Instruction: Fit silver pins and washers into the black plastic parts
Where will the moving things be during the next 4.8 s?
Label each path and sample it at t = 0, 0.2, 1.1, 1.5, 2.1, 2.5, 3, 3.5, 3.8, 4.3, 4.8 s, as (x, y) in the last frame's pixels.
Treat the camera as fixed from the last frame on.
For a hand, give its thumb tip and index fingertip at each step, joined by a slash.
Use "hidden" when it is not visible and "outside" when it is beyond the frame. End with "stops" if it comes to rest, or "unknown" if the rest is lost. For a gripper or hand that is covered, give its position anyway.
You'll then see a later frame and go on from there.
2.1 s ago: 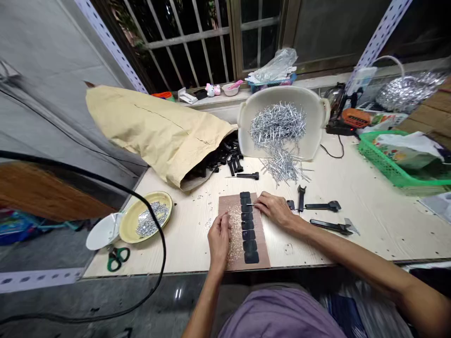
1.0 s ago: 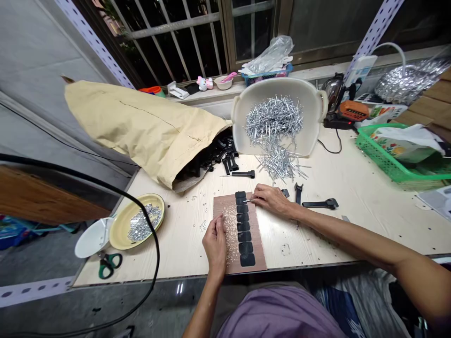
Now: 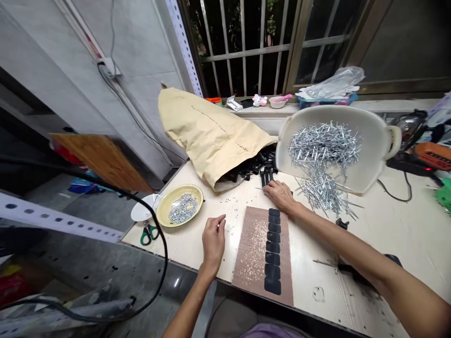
black plastic part with silver pin: (279, 191) (279, 191) (278, 210) (287, 214) (289, 219) stops
left hand: (225, 220)/(227, 215) (230, 206)/(234, 203) (245, 200)/(245, 202) (254, 204)/(253, 206) (255, 206)/(255, 205) (254, 207)/(253, 207) (254, 209)/(255, 210) (255, 209)/(256, 213) (258, 210)/(256, 215) (258, 212)/(255, 218) (259, 213)/(255, 219)
right hand: (265, 191)/(265, 190) (264, 191)/(263, 190) (260, 206)/(253, 202) (266, 211)/(261, 207) (265, 211)/(265, 211) (263, 211)/(265, 213) (264, 213)/(266, 214) (264, 214)/(266, 216) (267, 215)/(269, 218) stops

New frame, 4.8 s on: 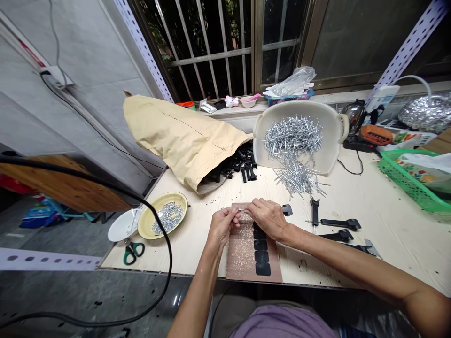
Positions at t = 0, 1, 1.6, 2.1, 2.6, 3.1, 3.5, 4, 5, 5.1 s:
black plastic part with silver pin: (268, 209) (269, 209) (268, 211) (268, 215) (277, 209) (283, 216) (285, 218) (265, 208) (271, 213) (271, 213)
left hand: (241, 207)/(239, 213) (240, 206)/(241, 213) (241, 208)/(241, 211) (242, 209)/(242, 214) (232, 206)/(230, 212) (225, 206)/(225, 209) (232, 199)/(234, 201) (239, 199)/(239, 201) (243, 206)/(243, 208) (243, 206)/(243, 209)
right hand: (247, 210)/(252, 212) (249, 209)/(252, 212) (249, 210)/(252, 212) (249, 212)/(255, 220) (256, 209)/(259, 212) (264, 213)/(263, 214) (266, 215)/(265, 216) (249, 205)/(242, 200) (252, 210)/(252, 210) (252, 210)/(253, 211)

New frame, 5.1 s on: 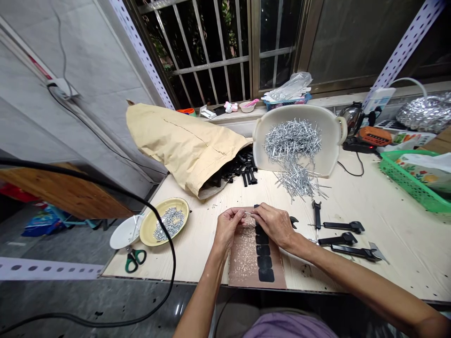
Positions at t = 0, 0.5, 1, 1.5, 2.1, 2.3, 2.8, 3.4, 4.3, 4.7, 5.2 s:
black plastic part with silver pin: (273, 217) (274, 215) (272, 217) (272, 218) (272, 220) (272, 222) (273, 221) (268, 228) (273, 230) (273, 230) (258, 225)
left hand: (245, 211)/(245, 213) (245, 211)/(243, 215) (245, 211)/(244, 215) (245, 211)/(244, 216) (247, 212)/(245, 216) (248, 212)/(245, 217) (247, 213)/(247, 216) (241, 222)/(240, 224) (218, 218)/(219, 219) (221, 214)/(223, 216) (232, 216)/(232, 217)
right hand: (253, 215)/(255, 216) (254, 214)/(257, 218) (253, 215)/(256, 217) (253, 216)/(254, 217) (254, 217)/(254, 219) (253, 216)/(255, 223) (254, 217)/(255, 218) (248, 224)/(249, 228) (256, 226)/(254, 226) (255, 226)/(253, 226) (242, 221)/(234, 217)

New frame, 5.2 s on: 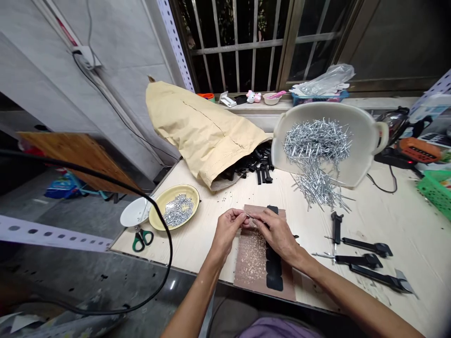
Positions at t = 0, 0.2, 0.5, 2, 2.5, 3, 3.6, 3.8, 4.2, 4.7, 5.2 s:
black plastic part with silver pin: (357, 261) (357, 261) (357, 261) (357, 261) (357, 261) (357, 261) (357, 261) (357, 261) (362, 252) (366, 240) (383, 245)
black plastic part with silver pin: (275, 228) (279, 230) (283, 234) (304, 237) (308, 246) (309, 240) (310, 233) (324, 253) (360, 254) (363, 248) (378, 250)
black plastic part with silver pin: (337, 228) (337, 228) (337, 228) (337, 228) (337, 228) (337, 228) (337, 228) (337, 228) (337, 228) (353, 223) (364, 224)
black plastic part with silver pin: (366, 246) (366, 246) (366, 246) (366, 246) (366, 246) (366, 246) (366, 246) (366, 246) (366, 246) (375, 234) (391, 240)
black plastic part with silver pin: (379, 278) (379, 278) (379, 278) (379, 278) (379, 278) (379, 278) (379, 278) (379, 278) (388, 266) (398, 253) (413, 254)
left hand: (248, 214)/(246, 215) (251, 216)/(249, 216) (254, 221)/(252, 217) (266, 229)/(265, 220) (263, 228)/(264, 222) (261, 227)/(260, 220) (260, 226)/(259, 219) (262, 226)/(259, 219) (265, 227)/(261, 219) stops
right hand: (257, 221)/(248, 215) (259, 223)/(251, 217) (262, 225)/(256, 224) (283, 230)/(278, 229) (290, 239)/(286, 245) unknown

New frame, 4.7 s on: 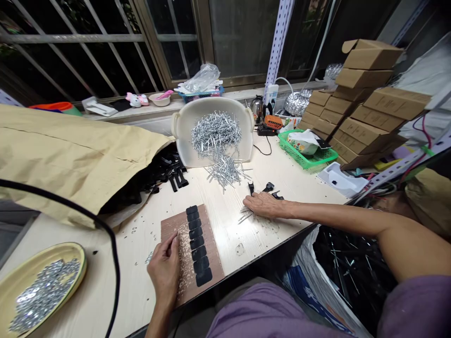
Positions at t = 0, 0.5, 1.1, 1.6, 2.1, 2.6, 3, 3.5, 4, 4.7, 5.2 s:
bunch of black plastic parts: (177, 179) (177, 179) (177, 179) (177, 179) (177, 179) (173, 180) (154, 207) (162, 214) (132, 227) (129, 225) (126, 224)
right hand: (252, 205)/(249, 206) (258, 201)/(255, 202) (364, 231)/(356, 210) (291, 201)/(287, 193) (193, 185)/(195, 187) (171, 191)/(172, 178) (158, 214)/(151, 196) (156, 203)/(163, 208) (161, 182)/(157, 184) (142, 198)/(144, 193) (160, 190)/(156, 188)

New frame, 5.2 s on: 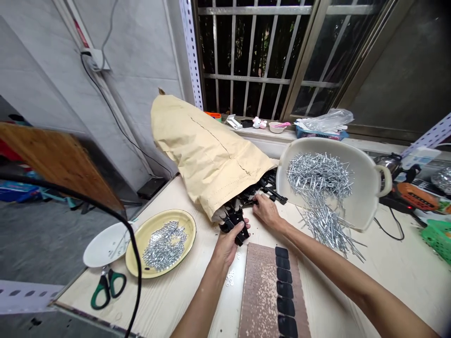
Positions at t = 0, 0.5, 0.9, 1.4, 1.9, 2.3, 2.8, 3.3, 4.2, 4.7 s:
bunch of black plastic parts: (235, 223) (248, 231) (257, 232) (273, 245) (277, 240) (288, 248) (279, 247) (282, 245) (295, 250) (282, 249)
silver pin: hidden hidden hidden (323, 207) (312, 226) (313, 238) hidden hidden hidden hidden
silver pin: hidden hidden hidden hidden hidden hidden hidden (303, 212) (312, 235) hidden
left hand: (245, 222)/(242, 217) (257, 228)/(254, 225) (270, 233)/(266, 225) (287, 245)/(279, 232) (294, 252)/(285, 242) (302, 263)/(292, 253) (304, 261)/(295, 250) (302, 262)/(295, 255) (309, 267)/(299, 253) (311, 267)/(301, 254)
right hand: (258, 204)/(255, 199) (263, 220)/(255, 220) (304, 204)/(298, 201) (324, 209)/(320, 208) (321, 228)/(312, 227) (323, 244)/(315, 242) (322, 214)/(319, 217) (311, 220)/(309, 224) (315, 238)/(316, 237) unknown

